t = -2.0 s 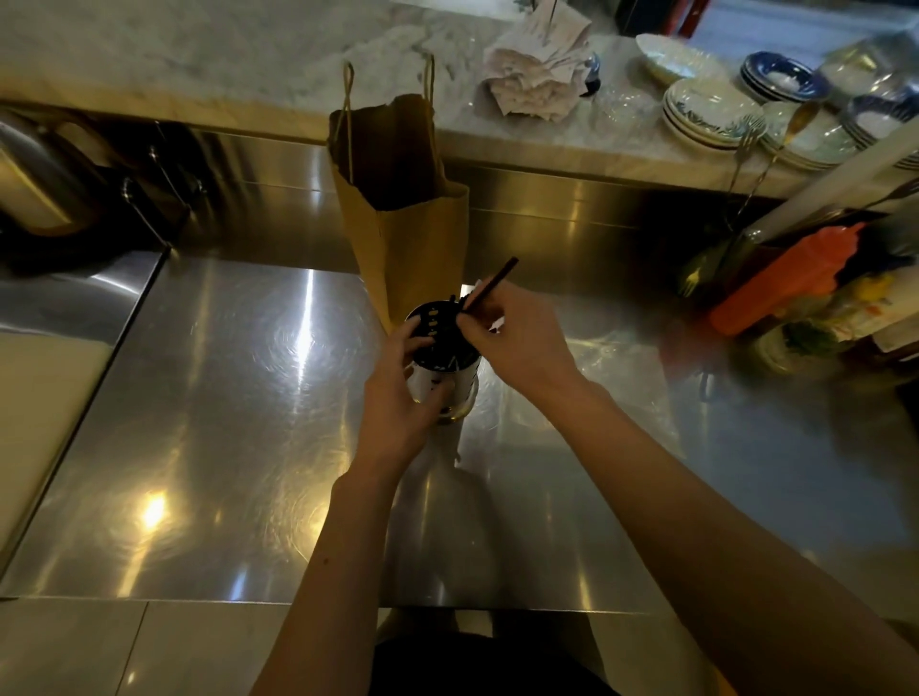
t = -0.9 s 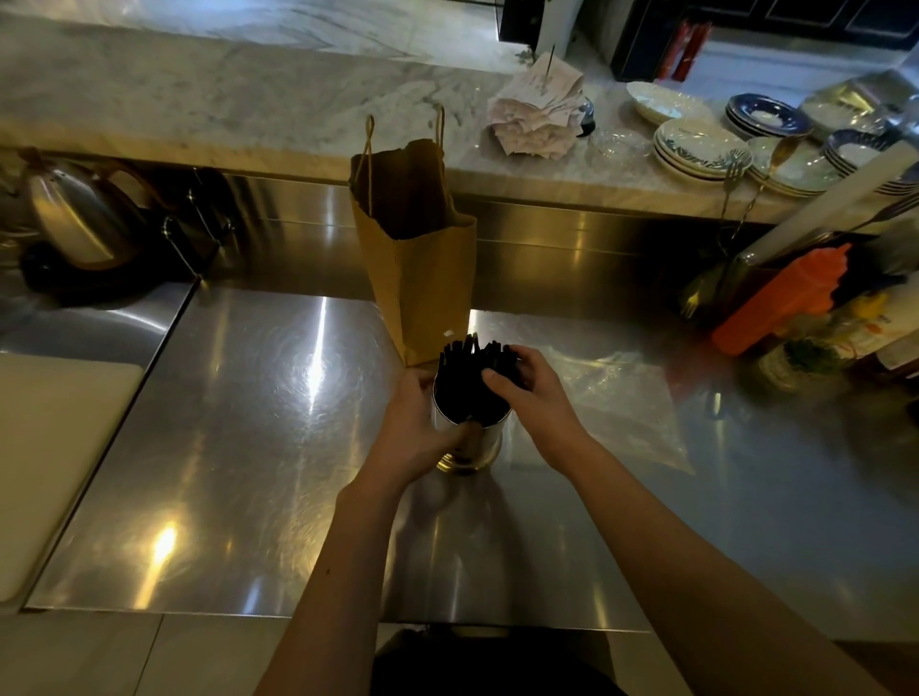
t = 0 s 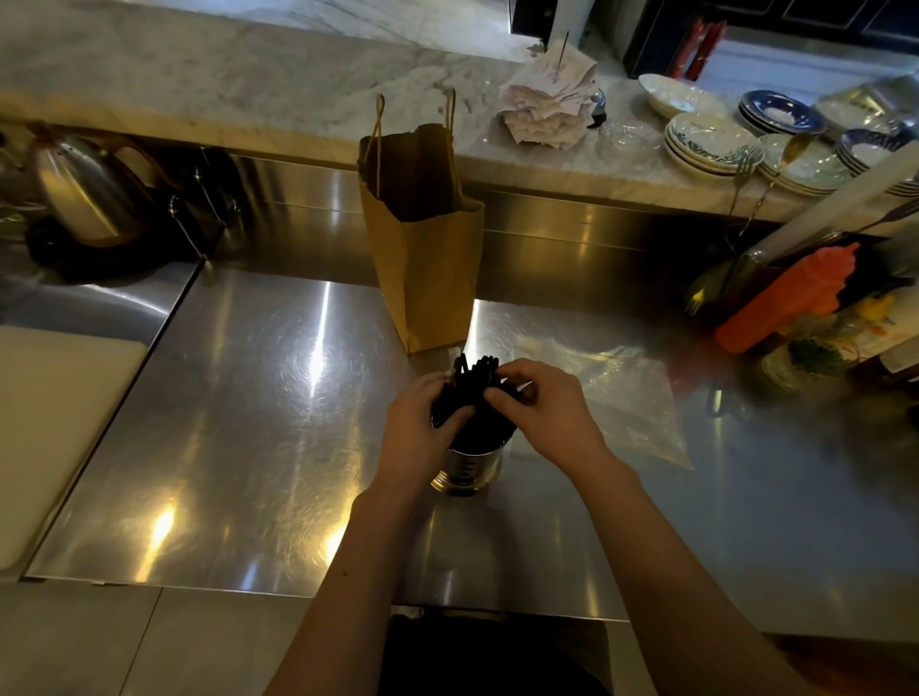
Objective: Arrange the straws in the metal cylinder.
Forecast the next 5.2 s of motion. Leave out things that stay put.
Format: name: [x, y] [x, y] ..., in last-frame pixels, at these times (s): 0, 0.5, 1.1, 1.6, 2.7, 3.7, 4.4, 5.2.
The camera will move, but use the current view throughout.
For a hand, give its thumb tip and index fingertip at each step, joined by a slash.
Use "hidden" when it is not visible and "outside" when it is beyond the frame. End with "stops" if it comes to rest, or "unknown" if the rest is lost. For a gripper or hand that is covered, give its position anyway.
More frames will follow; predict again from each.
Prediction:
bunch of black straws, some wrapped: hidden [440, 356] [447, 372] [433, 347] [453, 291] [484, 275] [412, 273] [484, 305]
left hand: [469, 404]/[462, 375] [452, 362]/[459, 358] [453, 373]/[461, 362] [444, 340]/[458, 332] [525, 333]/[489, 274] [512, 272]/[516, 293] [402, 216]/[430, 250] [506, 298]/[524, 310]
right hand: [491, 388]/[492, 373] [499, 379]/[499, 376] [498, 362]/[501, 363] [500, 336]/[496, 332] [541, 249]/[539, 232] [540, 262]/[539, 246] [473, 344]/[458, 338] [562, 315]/[527, 322]

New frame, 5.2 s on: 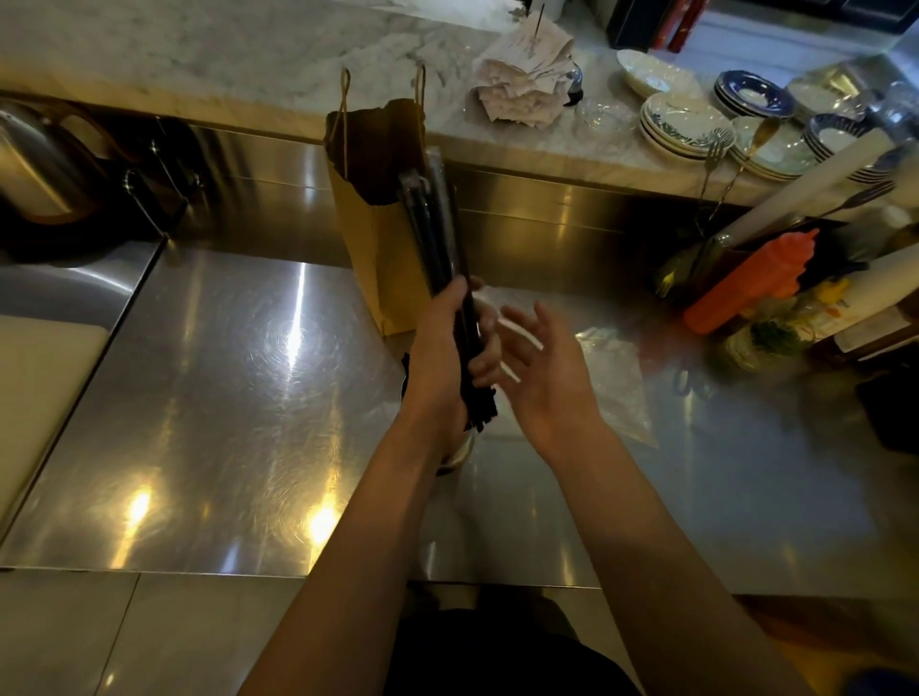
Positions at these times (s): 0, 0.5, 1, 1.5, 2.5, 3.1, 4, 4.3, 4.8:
bunch of black straws, some wrapped: [452, 294] [533, 392] [569, 401] [581, 415] [464, 340] [578, 375] [597, 379] stops
left hand: [474, 288]/[492, 299] [553, 378]/[575, 366] [596, 395]/[614, 368] [606, 411]/[626, 385] [487, 324]/[508, 312] [602, 376]/[624, 357] [619, 385]/[637, 369] [612, 379]/[630, 364] [618, 375]/[634, 361]
right hand: [530, 304]/[497, 310] [551, 316]/[536, 305] [616, 305]/[611, 278] [635, 305]/[631, 279] [523, 395]/[523, 375] [639, 274]/[630, 250] [641, 288]/[635, 265] [640, 285]/[643, 271] [650, 276]/[657, 262]

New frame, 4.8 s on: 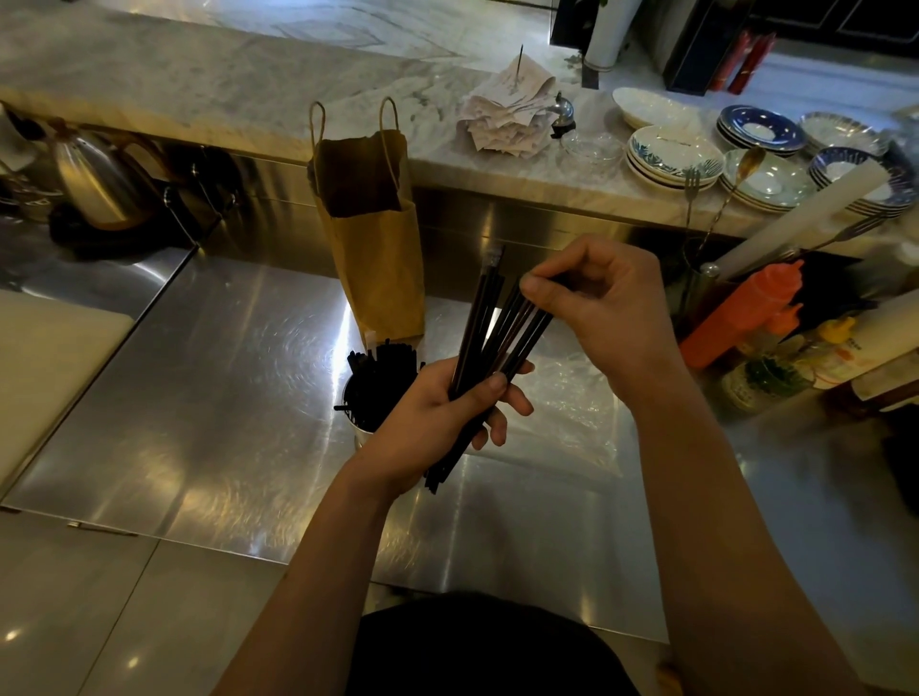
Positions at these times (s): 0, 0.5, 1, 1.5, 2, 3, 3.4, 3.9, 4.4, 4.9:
bunch of black straws, some wrapped: [477, 373] [477, 383] [482, 389] [469, 399] [403, 316] [361, 283] [454, 345] [474, 380] stops
black straw: hidden hidden hidden [557, 307] [480, 247] hidden hidden hidden hidden hidden
left hand: [500, 374]/[526, 365] [500, 388]/[526, 381] [506, 394]/[530, 388] [491, 404]/[514, 395] [421, 299]/[434, 285] [379, 276]/[403, 276] [473, 348]/[503, 343] [495, 386]/[527, 386] [494, 383]/[523, 383] [494, 387]/[521, 396]
right hand: [529, 281]/[532, 267] [535, 293]/[521, 276] [530, 307]/[522, 300] [602, 253]/[593, 243] [563, 286]/[570, 271] [435, 374]/[433, 371] [520, 233]/[517, 200] [497, 273]/[487, 248] [512, 290]/[515, 284] [516, 315]/[508, 294]

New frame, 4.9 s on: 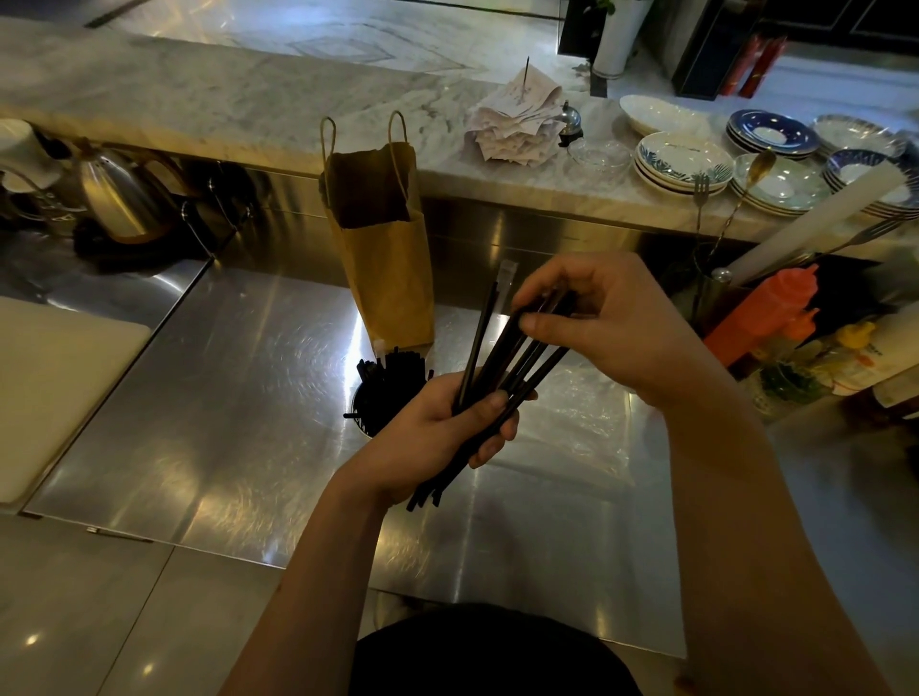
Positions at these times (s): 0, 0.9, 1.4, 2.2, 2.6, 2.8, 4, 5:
bunch of black straws, some wrapped: [481, 390] [484, 381] [444, 362] [357, 302] [381, 295] [374, 312] hidden hidden
left hand: [501, 394]/[529, 404] [507, 385]/[532, 388] [463, 355]/[492, 342] [373, 294]/[395, 285] [408, 320]/[423, 316] [394, 337]/[407, 308] [351, 346]/[353, 332] [405, 358]/[405, 340]
right hand: [522, 323]/[514, 302] [533, 271]/[538, 261] [684, 221]/[681, 227] [427, 365]/[436, 343] [355, 280]/[354, 280] [348, 296]/[344, 290] [419, 354]/[418, 339] [415, 347]/[412, 349]

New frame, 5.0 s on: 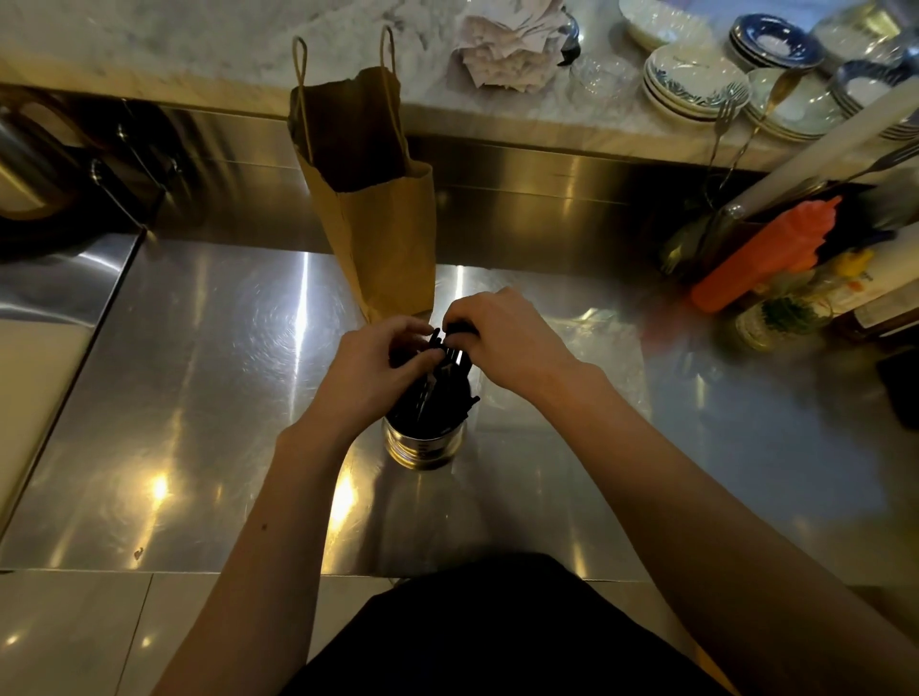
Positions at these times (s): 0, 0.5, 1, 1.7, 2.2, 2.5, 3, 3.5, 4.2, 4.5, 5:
bunch of black straws: [449, 359] [466, 316] [515, 277] [556, 369] [564, 366] [565, 379] [572, 374] [569, 371] [571, 371] [560, 372] [491, 351]
black straw: hidden hidden hidden hidden hidden hidden hidden hidden hidden [627, 289] [604, 248]
left hand: [440, 348]/[432, 325] [497, 317]/[478, 273] [535, 256]/[553, 230] [596, 310]/[626, 304] [616, 316]/[643, 300] [622, 321]/[646, 307] [613, 309]/[652, 296] [609, 303]/[645, 304] [618, 307]/[650, 299] [617, 320]/[644, 318] [509, 285]/[529, 275]
right hand: [447, 333]/[442, 334] [457, 271]/[451, 264] [547, 209]/[539, 164] [599, 246]/[594, 223] [617, 247]/[603, 210] [613, 244]/[598, 224] [614, 232]/[599, 200] [608, 235]/[595, 205] [625, 232]/[628, 225] [676, 205]/[687, 185] [719, 210]/[731, 198]

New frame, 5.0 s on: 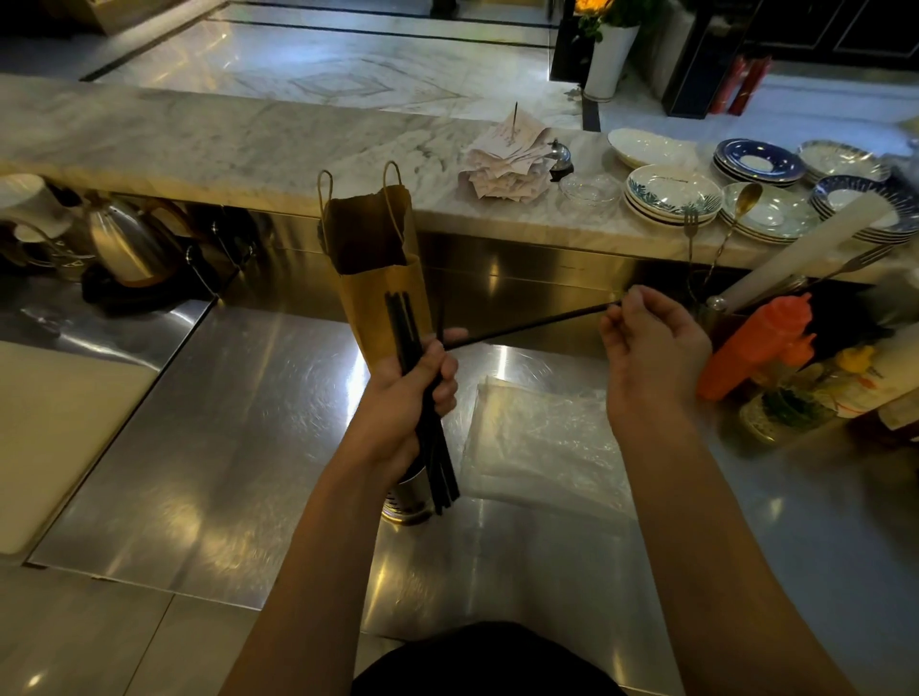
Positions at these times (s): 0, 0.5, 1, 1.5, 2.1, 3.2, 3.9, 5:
bunch of black straws: [424, 402] [396, 377] [416, 377] [465, 416] [464, 428] [458, 430] [422, 406] [462, 424]
black straw: [531, 324] [422, 339] hidden hidden hidden hidden hidden hidden
left hand: [440, 348]/[462, 342] [384, 324]/[397, 309] [428, 328]/[447, 321] [499, 380]/[520, 393] [504, 390]/[529, 397] [503, 397]/[530, 408] [442, 349]/[468, 340] [496, 380]/[512, 400]
right hand: [625, 297]/[631, 288] [495, 352]/[486, 342] [490, 326]/[483, 304] [485, 320]/[474, 297] [494, 326]/[487, 308] [505, 337]/[495, 322] [641, 248]/[635, 252] [476, 323]/[466, 301]

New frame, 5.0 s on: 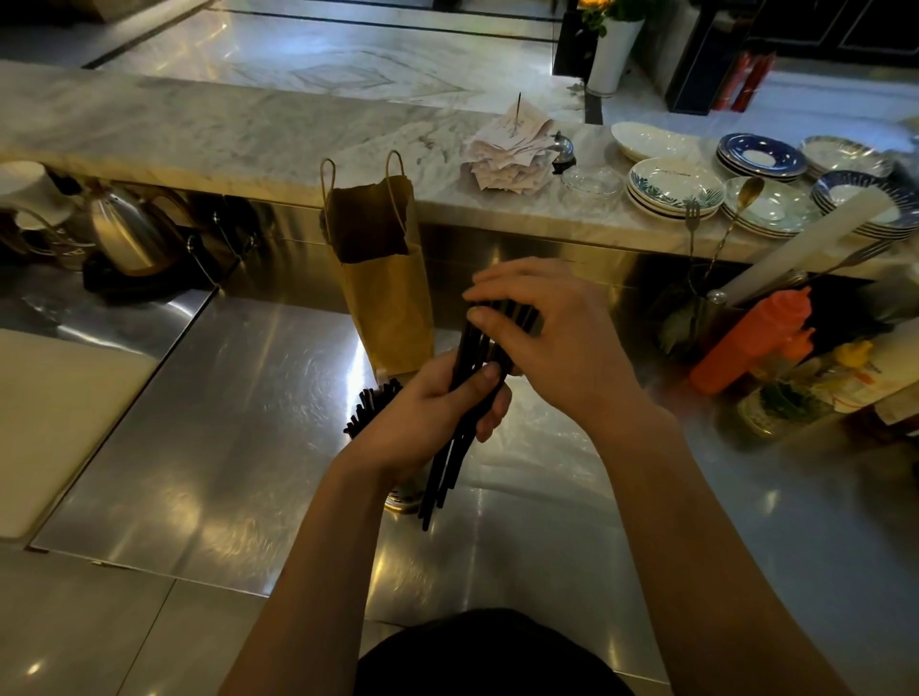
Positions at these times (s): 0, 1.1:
left hand: [498, 366]/[513, 385] [498, 384]/[518, 397]
right hand: [479, 309]/[468, 288] [478, 321]/[476, 313]

